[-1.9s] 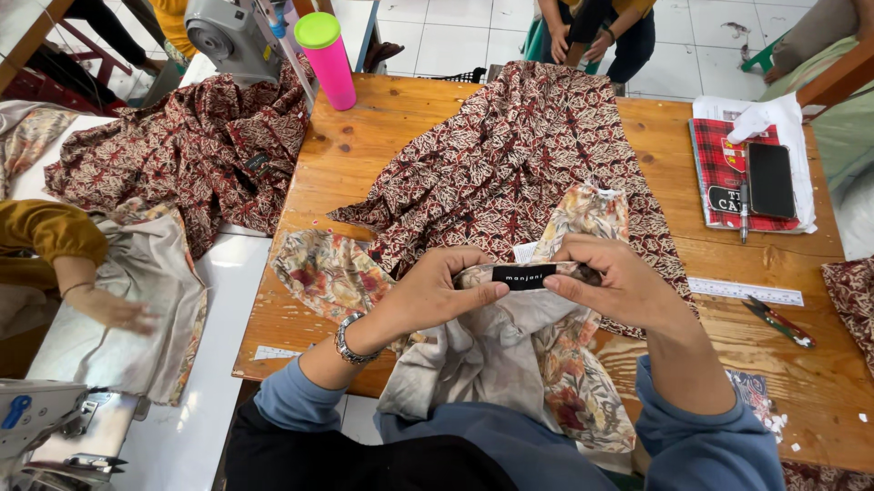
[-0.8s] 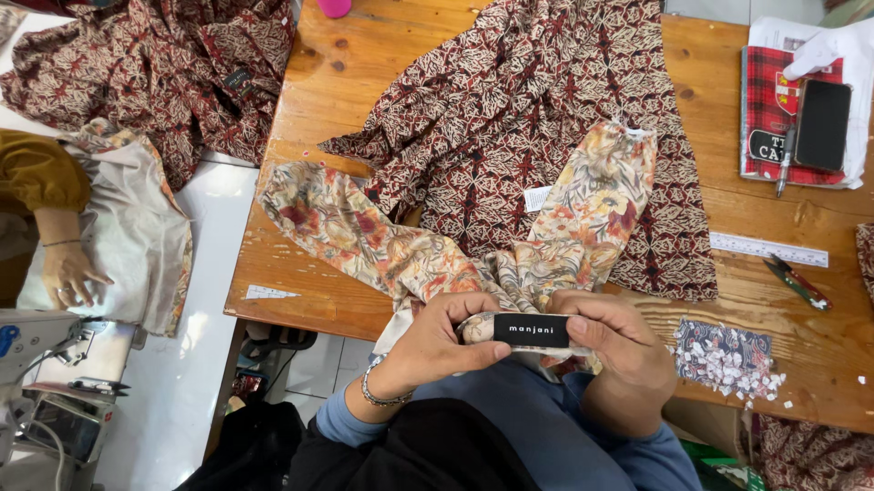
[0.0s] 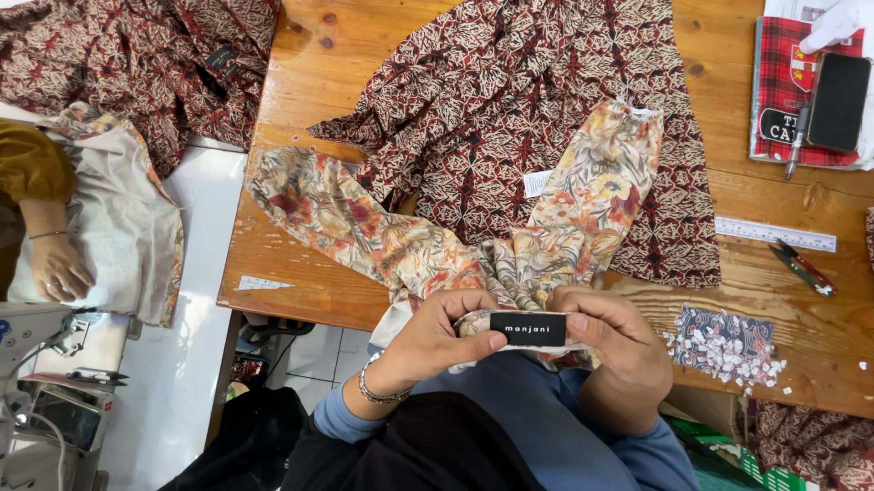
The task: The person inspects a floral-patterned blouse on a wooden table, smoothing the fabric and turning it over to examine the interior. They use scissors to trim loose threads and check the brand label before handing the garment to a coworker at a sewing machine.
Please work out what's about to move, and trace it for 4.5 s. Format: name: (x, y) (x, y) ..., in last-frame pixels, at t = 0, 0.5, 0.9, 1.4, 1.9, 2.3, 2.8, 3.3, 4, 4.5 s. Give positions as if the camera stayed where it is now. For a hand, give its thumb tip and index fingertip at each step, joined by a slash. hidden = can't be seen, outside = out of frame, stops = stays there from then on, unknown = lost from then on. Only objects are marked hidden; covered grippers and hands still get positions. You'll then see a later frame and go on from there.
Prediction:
cream floral blouse: (505, 280) (507, 273) (503, 268) (503, 261) (503, 256) (505, 254) (508, 258) stops
left hand: (501, 340)/(496, 336) (494, 304)/(494, 322) (494, 294)/(498, 324) (533, 345)/(517, 323) (505, 296)/(502, 274) (520, 304)/(517, 284) (512, 301)/(515, 280) (510, 315)/(502, 300) (524, 348)/(502, 322) (524, 316)/(529, 308)
right hand: (576, 320)/(566, 340) (570, 301)/(553, 305) (553, 287)/(545, 290) (533, 314)/(537, 296) (520, 315)/(536, 301) (562, 279)/(569, 264) (529, 334)/(533, 349) (510, 356)/(522, 381) (556, 356)/(554, 401) (548, 293)/(554, 266)

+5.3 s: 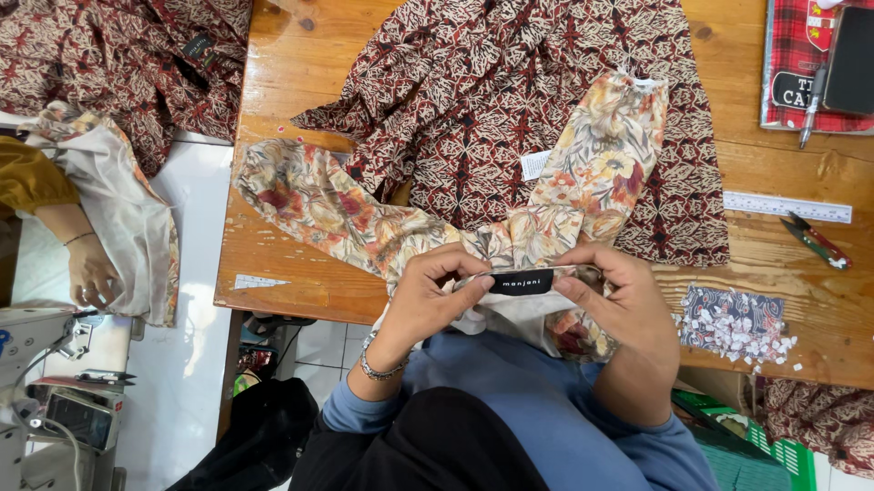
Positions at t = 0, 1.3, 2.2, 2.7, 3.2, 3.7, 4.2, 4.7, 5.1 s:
cream floral blouse: (505, 248) (508, 243) (516, 260) (513, 258) (508, 256) (512, 249) (515, 244) (508, 218) (504, 214)
left hand: (489, 281)/(489, 276) (488, 268)/(489, 266) (432, 259)/(437, 243) (404, 292)/(409, 296) (389, 296)/(385, 292) (374, 278)/(362, 283) (348, 194)/(349, 193) (457, 188)/(474, 177) (513, 245)/(520, 221)
right hand: (562, 284)/(562, 268) (551, 267)/(553, 265) (632, 245)/(635, 245) (701, 271)/(694, 292) (719, 245)/(719, 253) (762, 246)/(778, 242) (737, 183)/(743, 184) (594, 325)/(585, 314) (580, 285)/(578, 274)

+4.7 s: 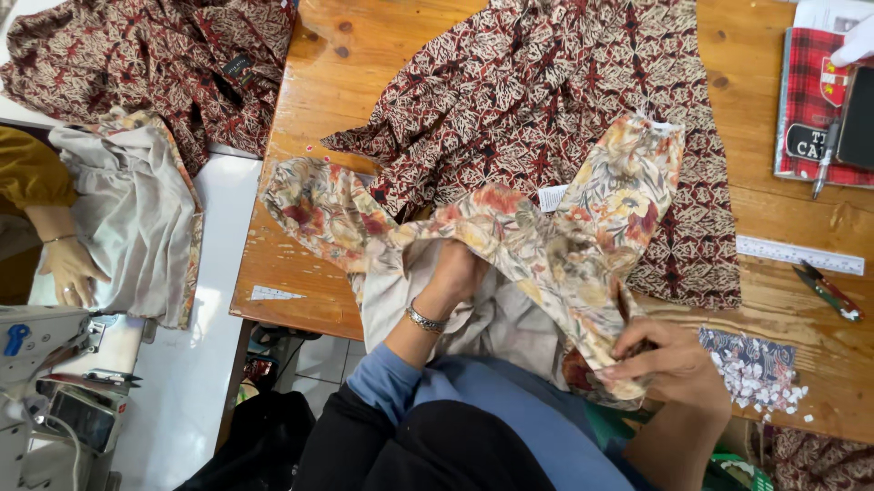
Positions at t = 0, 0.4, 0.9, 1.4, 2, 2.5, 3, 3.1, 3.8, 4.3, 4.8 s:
cream floral blouse: (526, 252) (522, 248) (517, 265) (520, 273) (523, 278) (517, 275) (520, 277) (520, 277) (527, 283) stops
red and green thread snips: (828, 291) (828, 291) (828, 291) (828, 291) (828, 291) (828, 291) (828, 291) (828, 291) (828, 291) (808, 284) (630, 383)
left hand: (475, 218)/(492, 209) (528, 278)/(537, 255) (555, 334)/(558, 283) (524, 305)/(531, 288) (533, 314)/(530, 279) (521, 314)/(521, 302) (522, 308)/(506, 312) (519, 310)/(508, 307) (516, 320)/(515, 273) (514, 316)/(516, 285) (507, 334)/(499, 319)
right hand: (608, 366)/(600, 355) (596, 325)/(595, 313) (622, 294)/(591, 260) (634, 314)/(621, 285) (580, 324)/(601, 309) (621, 320)/(611, 321) (575, 302)/(580, 300) (545, 322)/(562, 305) (768, 282)/(777, 280) (790, 270)/(802, 276) (549, 341)/(561, 329)

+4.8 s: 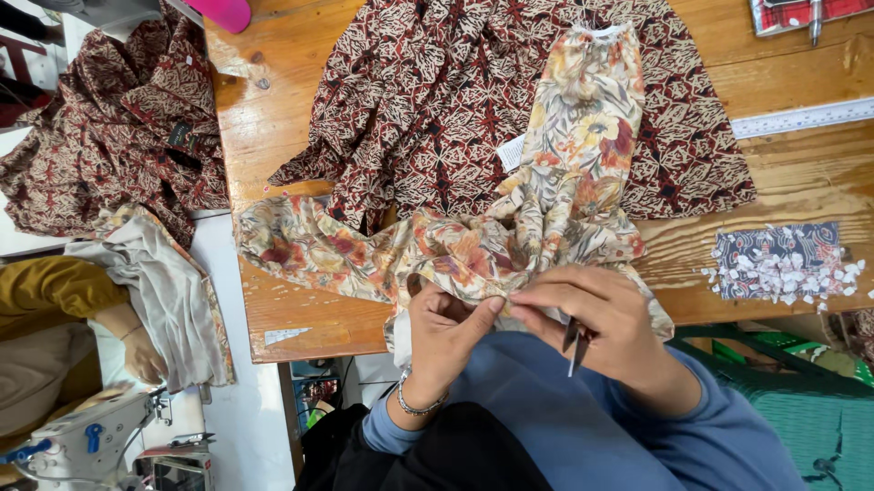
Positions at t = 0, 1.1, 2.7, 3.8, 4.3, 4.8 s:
cream floral blouse: (498, 252) (494, 240) outside outside outside outside
red and green thread snips: (575, 341) (592, 186) hidden hidden hidden hidden
left hand: (494, 305)/(484, 293) (421, 278)/(414, 246) outside outside outside outside
right hand: (523, 306)/(527, 292) (597, 178)/(610, 149) outside outside outside outside

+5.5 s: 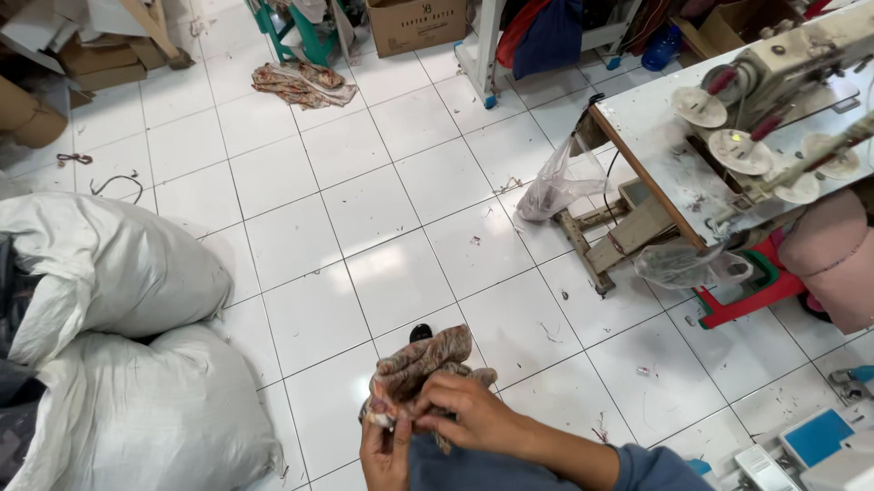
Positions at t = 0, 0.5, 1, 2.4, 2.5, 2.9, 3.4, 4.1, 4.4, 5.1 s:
cream floral blouse: (423, 371) (401, 169) (467, 66) outside outside outside outside outside outside outside
left hand: (402, 417)/(387, 392) (422, 189)/(425, 183) (448, 76)/(450, 63) outside outside outside outside outside outside outside
right hand: (423, 425)/(422, 411) (419, 196)/(423, 187) (460, 64)/(463, 75) outside outside outside outside outside outside outside

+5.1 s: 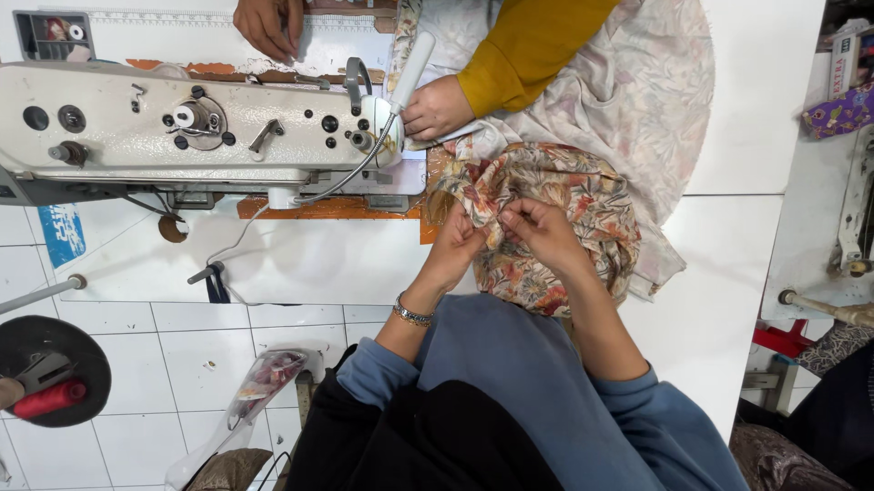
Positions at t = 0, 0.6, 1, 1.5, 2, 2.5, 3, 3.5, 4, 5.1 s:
cream floral blouse: (553, 225) (545, 222) (545, 222) (544, 221) (546, 222) (547, 221) (545, 222) (540, 224) (543, 224) (541, 238)
left hand: (494, 223)/(493, 187) (477, 190)/(474, 179) (471, 193)/(461, 170) (476, 188)/(456, 164) (473, 191)/(447, 165) (470, 189)/(441, 163) (472, 193)/(445, 161) (471, 186)/(445, 150) (464, 178)/(463, 172) (454, 185)/(454, 180)
right hand: (498, 208)/(493, 211) (481, 188)/(476, 183) (471, 187)/(472, 191) (467, 187)/(468, 182) (471, 187)/(476, 177) (482, 200)/(465, 192) (457, 207)/(462, 195) (450, 211)/(454, 197) (449, 215)/(444, 198) (641, 221)/(659, 211)

